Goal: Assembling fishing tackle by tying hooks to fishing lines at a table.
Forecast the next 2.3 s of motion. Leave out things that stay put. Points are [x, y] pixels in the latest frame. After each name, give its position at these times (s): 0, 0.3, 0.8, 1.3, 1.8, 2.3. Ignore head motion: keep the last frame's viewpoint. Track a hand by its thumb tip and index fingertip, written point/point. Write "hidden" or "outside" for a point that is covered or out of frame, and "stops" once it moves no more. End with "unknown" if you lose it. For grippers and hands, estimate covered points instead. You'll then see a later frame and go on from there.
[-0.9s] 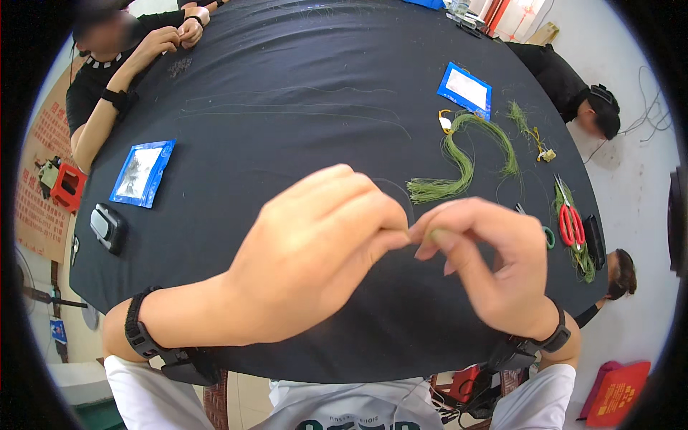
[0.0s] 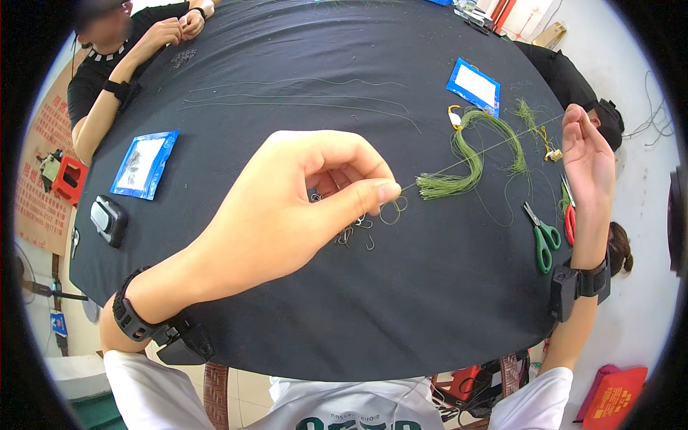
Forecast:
thin green fishing line strand: [443, 170] [444, 176] [400, 197] [410, 240] [421, 229] [441, 212]
left hand: [381, 194]/[377, 196] [386, 201]/[382, 201] [382, 200]/[381, 206] [396, 219]/[394, 220] [401, 236]/[394, 235] [392, 235]/[384, 235]
right hand: [588, 118]/[577, 106] [590, 115]/[576, 100] [440, 234]/[478, 182] [430, 265]/[419, 243] [450, 219]/[448, 215] [485, 190]/[479, 183]

